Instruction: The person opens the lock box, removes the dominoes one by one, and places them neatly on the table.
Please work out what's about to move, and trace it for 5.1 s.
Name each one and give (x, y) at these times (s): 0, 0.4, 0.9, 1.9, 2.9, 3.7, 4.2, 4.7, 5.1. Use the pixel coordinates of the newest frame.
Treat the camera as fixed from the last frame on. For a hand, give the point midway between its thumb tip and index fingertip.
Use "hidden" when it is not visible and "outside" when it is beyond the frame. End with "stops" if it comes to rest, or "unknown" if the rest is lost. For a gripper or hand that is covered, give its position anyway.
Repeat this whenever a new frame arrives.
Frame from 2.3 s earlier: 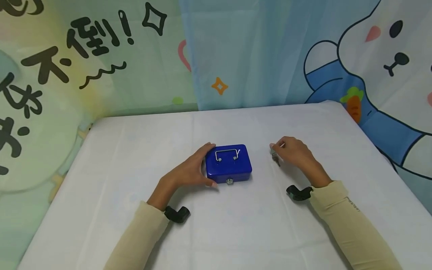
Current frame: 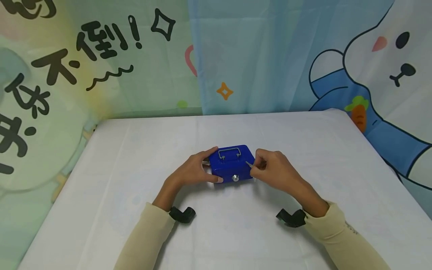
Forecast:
small silver keys: (250, 165) (246, 172) (240, 177) (236, 173) (235, 177) (235, 183) stops
right hand: (264, 168) (259, 175) (254, 181) (247, 179) (243, 179) (259, 160) (253, 161) (253, 166) (253, 165)

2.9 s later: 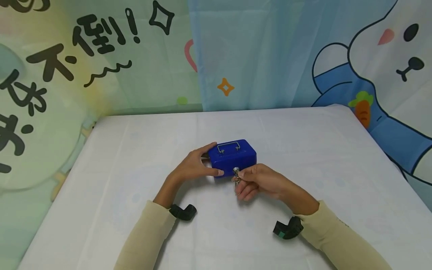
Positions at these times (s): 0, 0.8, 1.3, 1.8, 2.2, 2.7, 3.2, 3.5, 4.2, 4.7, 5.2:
small silver keys: (237, 178) (233, 190) stops
left hand: (228, 156) (228, 157) (227, 160) (228, 164) (227, 163) (225, 159) (224, 151) (222, 148) (219, 143) (219, 144) (220, 151)
right hand: (244, 177) (261, 158) (254, 159) (255, 164) (254, 163) (257, 158) (256, 152) (257, 148) (262, 140) (258, 144) (259, 144)

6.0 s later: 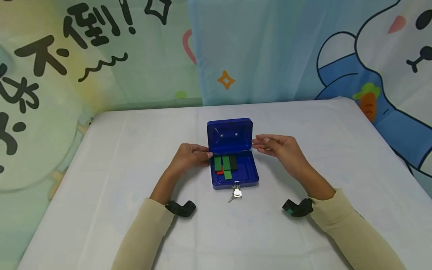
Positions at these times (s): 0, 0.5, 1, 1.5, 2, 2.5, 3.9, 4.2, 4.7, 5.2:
black domino: (234, 162) (234, 162) (234, 162) (228, 163) (229, 165) (229, 165) (238, 155) (250, 150) (266, 148) (275, 150)
right hand: (264, 139) (251, 153) (245, 156) (241, 157) (240, 159) (238, 161) (245, 151) (258, 147) (272, 144) (282, 145)

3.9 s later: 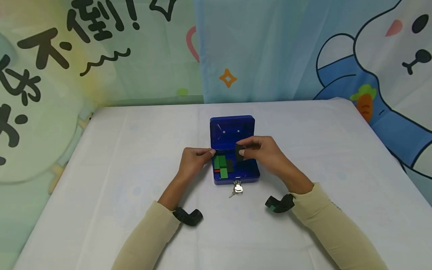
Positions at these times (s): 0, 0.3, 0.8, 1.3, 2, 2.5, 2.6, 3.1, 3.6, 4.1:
black domino: (240, 152) (251, 148) (267, 146) (275, 148) (275, 151) stops
right hand: (246, 148) (259, 145) (273, 142) (282, 143) (281, 146) (280, 148) (280, 148) (279, 148) (282, 143) (283, 141)

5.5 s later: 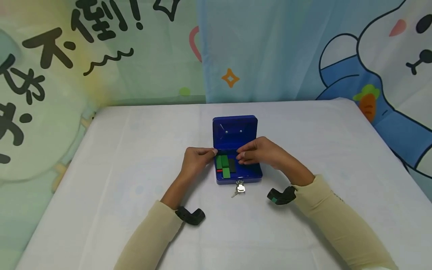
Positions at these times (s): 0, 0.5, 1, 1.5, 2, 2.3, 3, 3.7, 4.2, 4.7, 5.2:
black domino: (232, 166) (232, 166) (233, 171) (233, 172) (231, 172) (230, 172) (238, 168) (254, 158) (271, 154) (284, 151) (289, 150)
right hand: (248, 152) (244, 153) (243, 161) (240, 165) (237, 168) (236, 168) (244, 158) (260, 151) (276, 146) (289, 144) (293, 143)

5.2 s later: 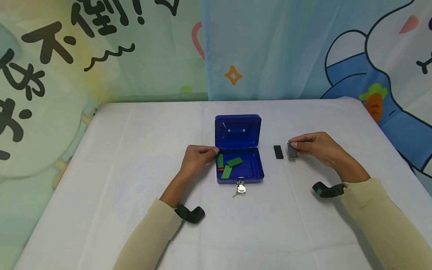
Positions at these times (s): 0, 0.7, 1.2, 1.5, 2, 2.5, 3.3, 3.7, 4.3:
right hand: (297, 143) (294, 145) (295, 146) (298, 143) (296, 137) (287, 139) (265, 141) (254, 147) (245, 150)

